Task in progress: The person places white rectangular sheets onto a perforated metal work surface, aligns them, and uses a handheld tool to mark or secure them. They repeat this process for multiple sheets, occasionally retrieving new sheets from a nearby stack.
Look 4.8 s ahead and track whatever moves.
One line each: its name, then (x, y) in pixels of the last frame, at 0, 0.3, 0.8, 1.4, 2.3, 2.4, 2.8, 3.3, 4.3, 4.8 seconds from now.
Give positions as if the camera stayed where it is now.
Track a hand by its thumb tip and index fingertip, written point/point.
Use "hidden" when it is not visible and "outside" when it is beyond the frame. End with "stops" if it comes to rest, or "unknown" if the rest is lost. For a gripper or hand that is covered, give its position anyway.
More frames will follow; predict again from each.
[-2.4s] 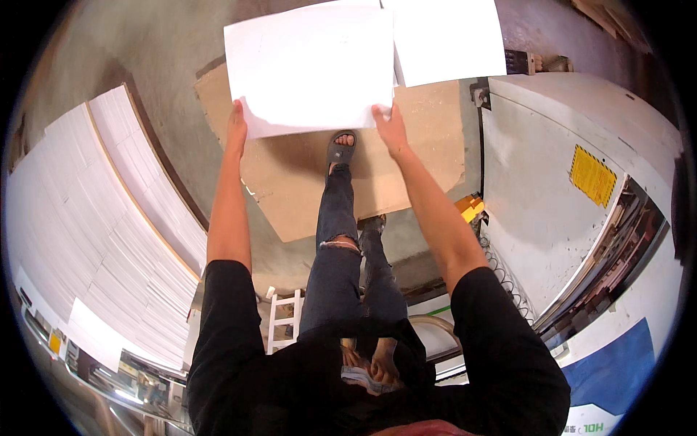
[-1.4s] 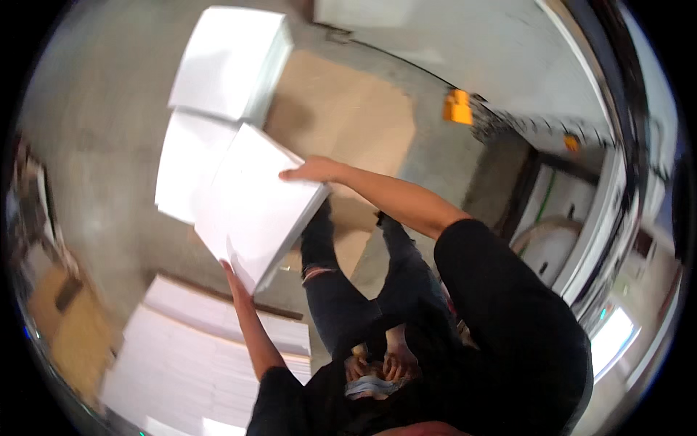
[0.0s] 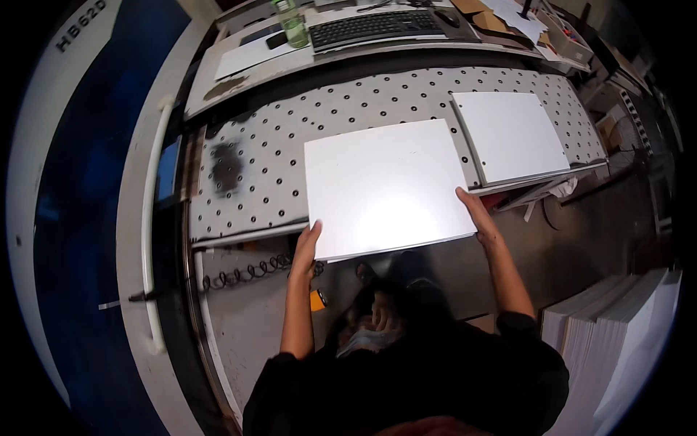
stack of white panels: (387, 190) (386, 192) (387, 184) (376, 158) (362, 151) stops
black air blow gun: (139, 298) (139, 298) (139, 298) (139, 298) (138, 299) (144, 279) (265, 243) (279, 210) (284, 186) (271, 208)
left hand: (317, 221)/(323, 223) (311, 259)/(320, 264) (316, 263)/(322, 261) (300, 230)/(305, 231) (142, 288)/(130, 294) (150, 270)/(142, 267) (278, 250)/(282, 251) (293, 213)/(294, 225) (297, 186)/(301, 202) (282, 204)/(292, 218)
right hand: (460, 191)/(451, 199) (484, 240)/(463, 243) (472, 230)/(456, 237) (458, 198)/(444, 208) (310, 205)/(305, 205) (309, 191)/(307, 191) (372, 150)/(373, 147) (385, 141)/(387, 145) (392, 135)/(404, 122) (392, 132)/(398, 122)

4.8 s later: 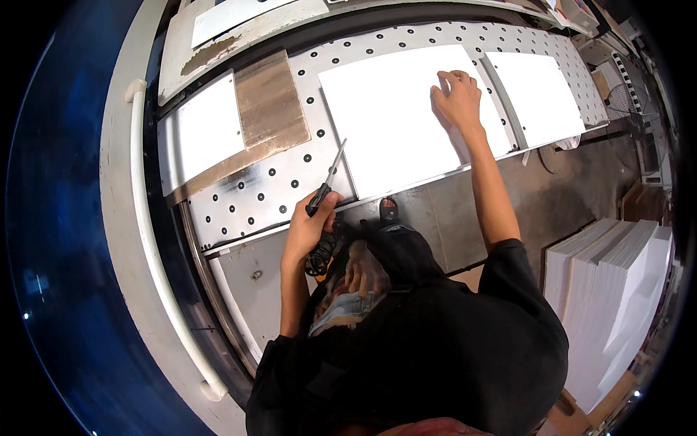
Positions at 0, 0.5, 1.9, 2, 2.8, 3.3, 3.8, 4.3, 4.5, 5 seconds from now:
black air blow gun: (319, 198) (340, 175) (321, 187) (324, 178) (224, 255) (195, 215) (322, 234) (169, 361) (187, 354) (192, 358)
white rectangular panel: (203, 131) (203, 131) (230, 164) (240, 172) (241, 182) (241, 182) (241, 182) (241, 182) (241, 182) (246, 174)
left hand: (333, 191)/(341, 203) (358, 171)/(355, 181) (270, 175)/(250, 163) (283, 188)/(263, 175) (222, 246)/(236, 244) (187, 197)/(200, 200) (319, 238)/(322, 228) (167, 340)/(154, 357) (183, 337)/(171, 370) (222, 214)/(195, 216)
right hand: (433, 91)/(436, 80) (377, 203)/(375, 148) (324, 201)/(338, 191) (324, 191)/(338, 180) (316, 154)/(313, 139) (356, 105)/(353, 104) (352, 101)/(357, 105) (346, 110)/(352, 114) (325, 151)/(326, 153) (312, 235)/(308, 191)

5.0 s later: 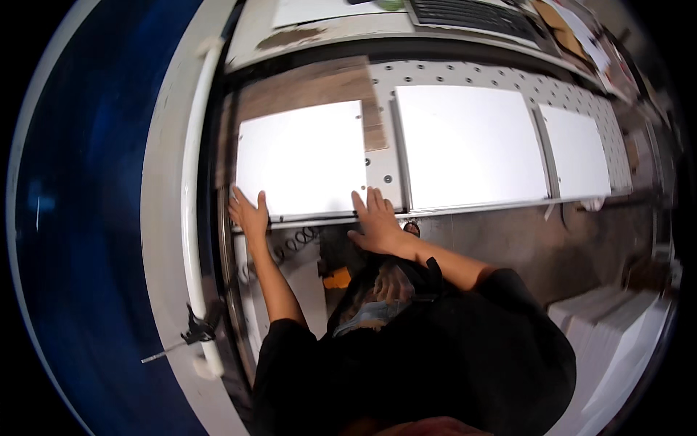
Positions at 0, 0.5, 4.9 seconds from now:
left hand: (263, 193)/(234, 187) (241, 179)/(237, 195) (243, 352)/(66, 343)
right hand: (352, 235)/(359, 193) (359, 214)/(362, 181) (592, 102)/(616, 78)

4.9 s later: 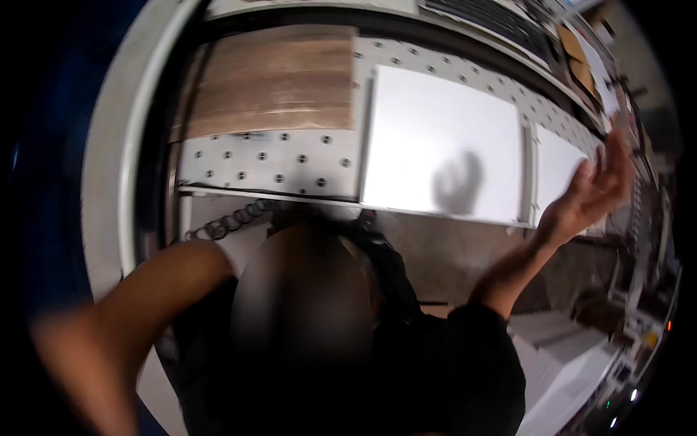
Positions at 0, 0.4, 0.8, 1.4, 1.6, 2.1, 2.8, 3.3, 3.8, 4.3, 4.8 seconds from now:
white rectangular panel: (446, 144) (444, 151) (441, 150) (406, 135) (352, 116) (241, 96) (231, 75) (220, 75) (223, 73) (217, 76) (212, 72)
brown wood-grain board: (270, 82) (269, 90) (249, 85) (238, 83) (254, 82) stops
right hand: (588, 161)/(626, 147) (499, 185)/(515, 178) (498, 185)/(513, 178) (470, 168)/(487, 161) (428, 141)/(444, 129) (305, 164)/(314, 140) (305, 180)/(310, 151) (304, 183)/(311, 153) (286, 136)/(291, 101) (283, 132)/(281, 102) (224, 131)/(223, 99)

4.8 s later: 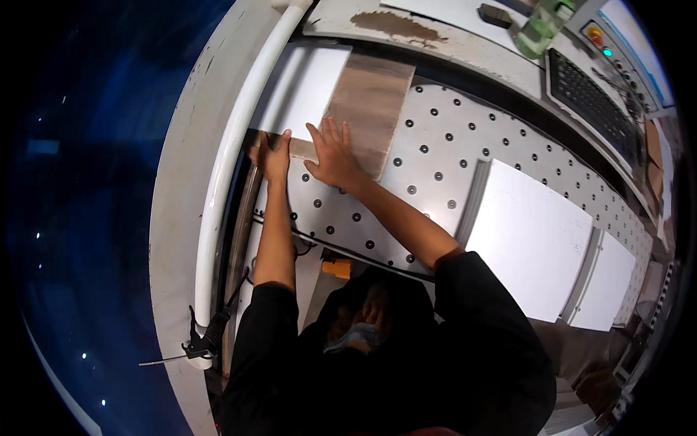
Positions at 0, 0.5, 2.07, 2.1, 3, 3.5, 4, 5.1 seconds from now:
black air blow gun: (204, 341) (204, 341) (204, 341) (204, 341) (272, 288) (421, 277) (493, 252) (500, 398)
white rectangular panel: (300, 92) (298, 91) (298, 134) stops
left hand: (290, 132)/(260, 129) (289, 134)/(259, 134) (332, 230)/(312, 206) (338, 251)/(319, 225) (279, 281)/(249, 261) (430, 280)/(425, 262) (498, 261)/(492, 242) (491, 407)/(508, 388)
right hand: (307, 161)/(310, 124) (307, 163)/(309, 130) (332, 238)/(331, 215) (332, 240)/(332, 218) (522, 251)/(516, 242) (532, 245)/(525, 239) (556, 258)/(553, 247) (496, 254)/(498, 254)

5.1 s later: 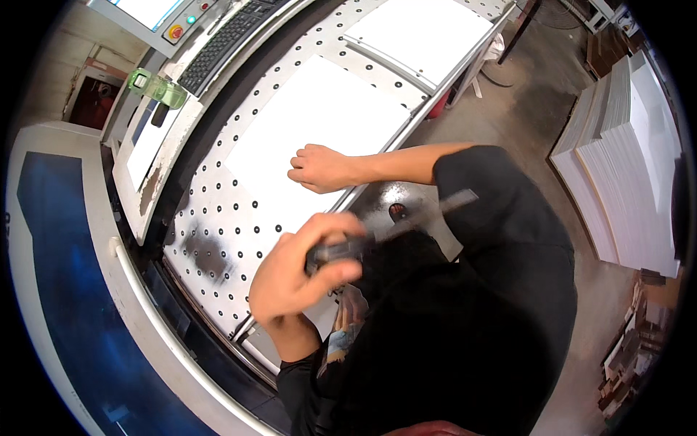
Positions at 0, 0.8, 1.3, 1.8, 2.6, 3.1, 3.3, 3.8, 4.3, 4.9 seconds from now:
black air blow gun: (340, 253) (396, 122) (340, 198) (318, 227) (319, 237) (309, 173) (312, 175) (341, 230) (318, 194) (271, 262)
white rectangular panel: (162, 287) (162, 287) (162, 287) (162, 287) (162, 287) (162, 287) (162, 287) (183, 262) (219, 276) (219, 281)
left hand: (356, 267)/(352, 232) (384, 281)/(332, 196) (291, 97)/(229, 67) (335, 293)/(330, 261) (305, 266)/(313, 249) (288, 245)/(235, 233) (240, 235)/(209, 239) (209, 242)/(195, 244) (281, 261)/(259, 260) (255, 278)/(262, 258)
right hand: (302, 180)/(304, 177) (310, 180)/(305, 178) (311, 174)/(302, 163) (315, 166)/(309, 164) (331, 198)/(321, 192) (287, 219)/(284, 194) (298, 210)/(307, 208) (323, 272)/(330, 263) (311, 225)/(312, 210) (295, 269)/(288, 255)

